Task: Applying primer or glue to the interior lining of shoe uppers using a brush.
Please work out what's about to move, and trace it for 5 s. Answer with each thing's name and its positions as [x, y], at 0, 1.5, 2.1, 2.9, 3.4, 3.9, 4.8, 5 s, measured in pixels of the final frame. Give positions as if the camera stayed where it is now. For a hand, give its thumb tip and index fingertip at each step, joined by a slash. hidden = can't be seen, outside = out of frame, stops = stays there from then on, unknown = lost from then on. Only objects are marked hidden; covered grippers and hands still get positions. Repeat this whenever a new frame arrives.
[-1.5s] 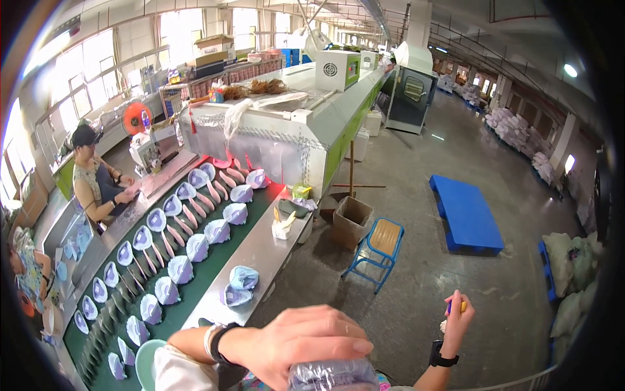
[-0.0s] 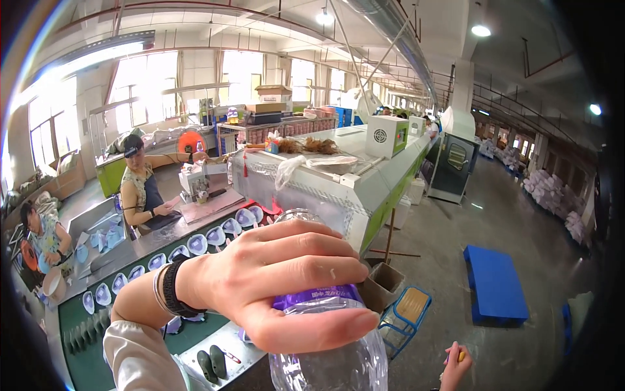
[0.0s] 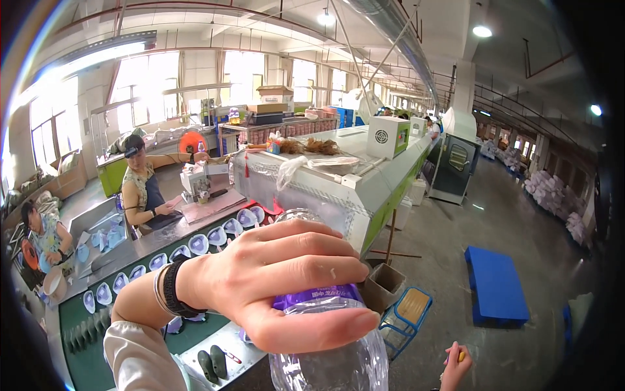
clear water bottle with purple label: [320, 308] [271, 321] [340, 310] [326, 287] [324, 280] [320, 284] [310, 292] [305, 318]
purple bottle cap: [447, 360] [442, 335] [445, 342] [444, 341] [445, 339] [446, 339] [446, 341] [448, 343]
yellow-handled glue brush: [460, 358] [449, 343] [453, 351] [450, 349] [450, 349] [450, 349] [451, 353] [452, 355]
left hand: [347, 315]/[375, 311] [308, 318]/[331, 333] [357, 325]/[395, 325] [345, 308]/[375, 307] [346, 301]/[373, 299] unknown
right hand: [456, 344]/[449, 354] [437, 332]/[441, 329] [440, 341]/[448, 336] [438, 338]/[443, 340] [439, 338]/[445, 337] [440, 338]/[446, 336] [440, 342]/[447, 340] [441, 343]/[448, 341]

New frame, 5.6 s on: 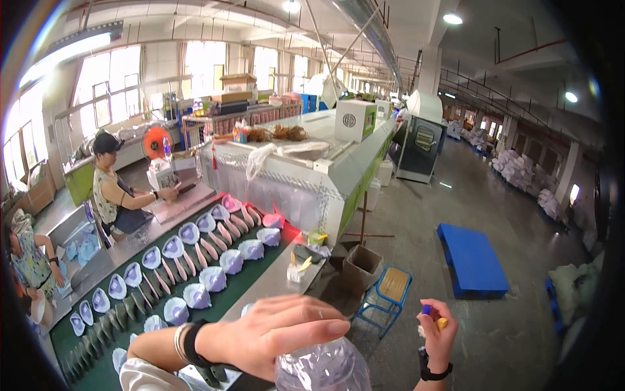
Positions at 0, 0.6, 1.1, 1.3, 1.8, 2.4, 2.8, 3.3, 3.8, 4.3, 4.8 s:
clear water bottle with purple label: [320, 360] outside outside [283, 358] [293, 325] [281, 299] [285, 294] stops
purple bottle cap: [427, 310] [286, 369] [260, 367] [266, 323] [281, 288] hidden hidden hidden hidden hidden hidden
yellow-handled glue brush: [434, 326] [316, 345] [289, 338] [276, 327] [288, 287] [288, 279] [291, 263] [248, 310] outside hidden outside
left hand: [324, 363]/[346, 326] outside/[293, 378] outside/[281, 372] [272, 367]/[259, 334] [288, 332]/[276, 309] [267, 331]/[253, 321] outside unknown
right hand: [419, 312]/[426, 305] [303, 377]/[273, 370] [273, 375]/[247, 359] [260, 331]/[265, 320] [271, 290]/[282, 288] [275, 285]/[279, 280] [278, 279]/[282, 267] [225, 317]/[240, 318] outside unknown

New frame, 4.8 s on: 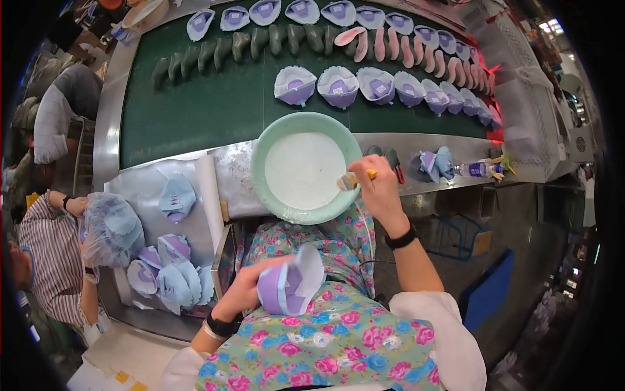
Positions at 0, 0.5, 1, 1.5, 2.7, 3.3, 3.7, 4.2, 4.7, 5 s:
yellow-handled glue brush: [356, 179] [326, 170] [318, 160] [330, 167] [305, 150] [337, 156] [309, 137] [281, 137] [215, 179] [205, 207]
blue and purple shoe upper: [291, 282] [278, 251] [276, 201] [273, 178] [276, 201] [257, 103] [272, 98] stops
blue and purple shoe upper: hidden hidden hidden hidden hidden hidden [159, 206] [148, 193] [185, 167] [184, 182]
left hand: [282, 286]/[290, 263] [264, 268]/[252, 239] [260, 214]/[255, 199] [256, 191]/[253, 172] [260, 191]/[263, 197] [256, 120]/[249, 112] [180, 215]/[164, 193] [137, 199]/[143, 201] [175, 183]/[194, 166] [199, 217]/[175, 181]
right hand: [347, 172]/[350, 168] [324, 173]/[325, 168] [322, 162]/[320, 152] [325, 162]/[331, 168] [300, 147]/[308, 150] [340, 144]/[343, 151] [311, 114]/[306, 123] [268, 132]/[269, 141] [203, 194]/[192, 182] [195, 221]/[181, 203]

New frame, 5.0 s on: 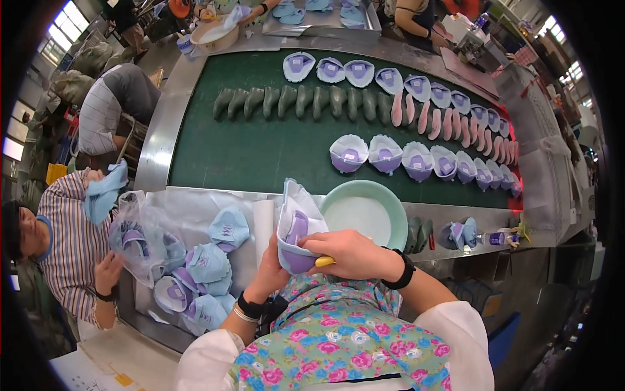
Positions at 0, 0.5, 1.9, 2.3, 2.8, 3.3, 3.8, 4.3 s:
yellow-handled glue brush: [330, 260] [391, 226] [377, 259] [391, 234] [390, 220] [400, 219] [358, 223] [405, 217]
blue and purple shoe upper: [299, 229] [307, 301] [340, 235] [334, 239] [328, 244] [320, 242] [333, 258] [315, 188]
left hand: [296, 261]/[282, 224] [306, 309]/[310, 292] [307, 248]/[299, 219] [303, 243]/[296, 219] [298, 244]/[300, 234] [295, 234]/[301, 231] [315, 251]/[321, 256] [294, 185]/[302, 183]
right hand: [315, 271]/[304, 252] [388, 221]/[388, 222] [373, 254]/[376, 261] [389, 232]/[391, 233] [388, 219]/[389, 217] [398, 213]/[398, 218] [355, 226]/[357, 223] [410, 205]/[411, 214]

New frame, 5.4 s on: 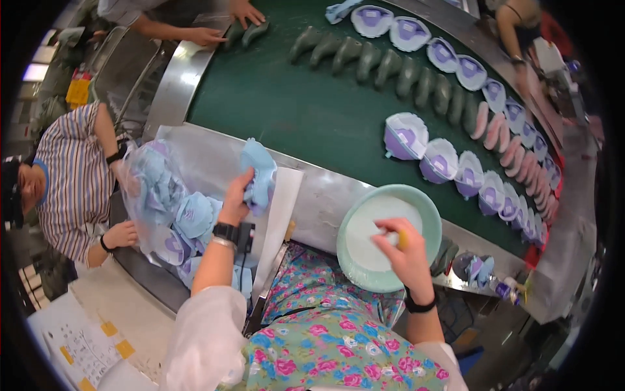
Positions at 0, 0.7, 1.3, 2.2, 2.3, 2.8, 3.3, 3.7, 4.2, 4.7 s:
yellow-handled glue brush: [400, 239] [346, 287] [390, 240] [391, 283] [392, 296] [405, 281] [412, 272] [424, 270] [421, 241] [362, 222]
blue and purple shoe upper: [258, 176] [326, 249] [289, 292] [332, 240] [333, 237] [322, 257] [340, 258] [356, 124] [389, 119] [389, 119]
blue and purple shoe upper: hidden hidden hidden hidden hidden hidden hidden hidden [189, 211] [195, 176]
left hand: [248, 171]/[259, 174] [305, 265]/[317, 232] [267, 314]/[280, 286] [313, 255]/[318, 228] [313, 252]/[316, 223] [310, 250]/[324, 257] [324, 243]/[336, 248] [350, 135]/[345, 123] [207, 228]/[191, 204] [178, 175]/[176, 158]
right hand: [376, 239]/[382, 224] [329, 295]/[331, 282] [387, 241]/[391, 237] [392, 280]/[392, 280] [391, 292]/[390, 293] [412, 278]/[414, 273] [414, 265]/[415, 273] [430, 263]/[428, 268] [425, 219]/[413, 231] [348, 216]/[348, 219]

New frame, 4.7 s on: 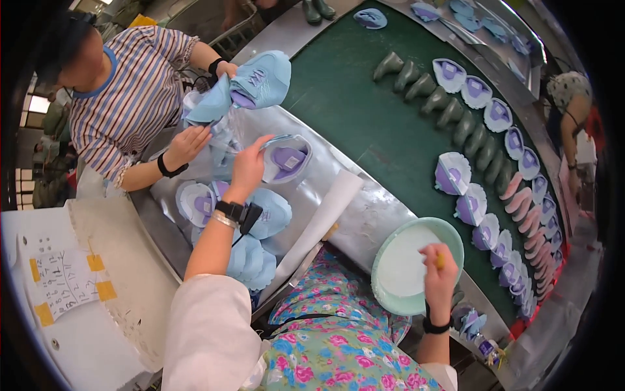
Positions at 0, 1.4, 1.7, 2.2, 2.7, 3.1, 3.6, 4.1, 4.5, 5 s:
yellow-handled glue brush: [437, 260] [358, 275] [437, 302] [415, 274] [430, 287] [425, 298] [431, 302] [441, 287] [452, 311] [442, 293]
blue and purple shoe upper: [267, 213] [337, 240] [323, 309] [305, 307] [367, 272] [383, 269] [394, 253] [385, 298] [410, 208] [435, 165]
blue and purple shoe upper: [285, 158] [307, 197] stops
left hand: [261, 149]/[268, 131] [320, 245]/[324, 208] [317, 315]/[341, 303] [295, 318]/[312, 299] [358, 266]/[364, 252] [371, 270]/[381, 252] [377, 251]/[385, 239] [385, 282]/[384, 291] [398, 197]/[403, 198] [346, 188]/[346, 170]
right hand: [428, 251]/[425, 254] [346, 277]/[351, 261] [439, 296]/[438, 294] [413, 273]/[417, 271] [427, 292]/[432, 283] [427, 294]/[425, 294] [431, 299]/[432, 300] [437, 293]/[439, 285] [460, 306]/[454, 310] [457, 284]/[446, 286]

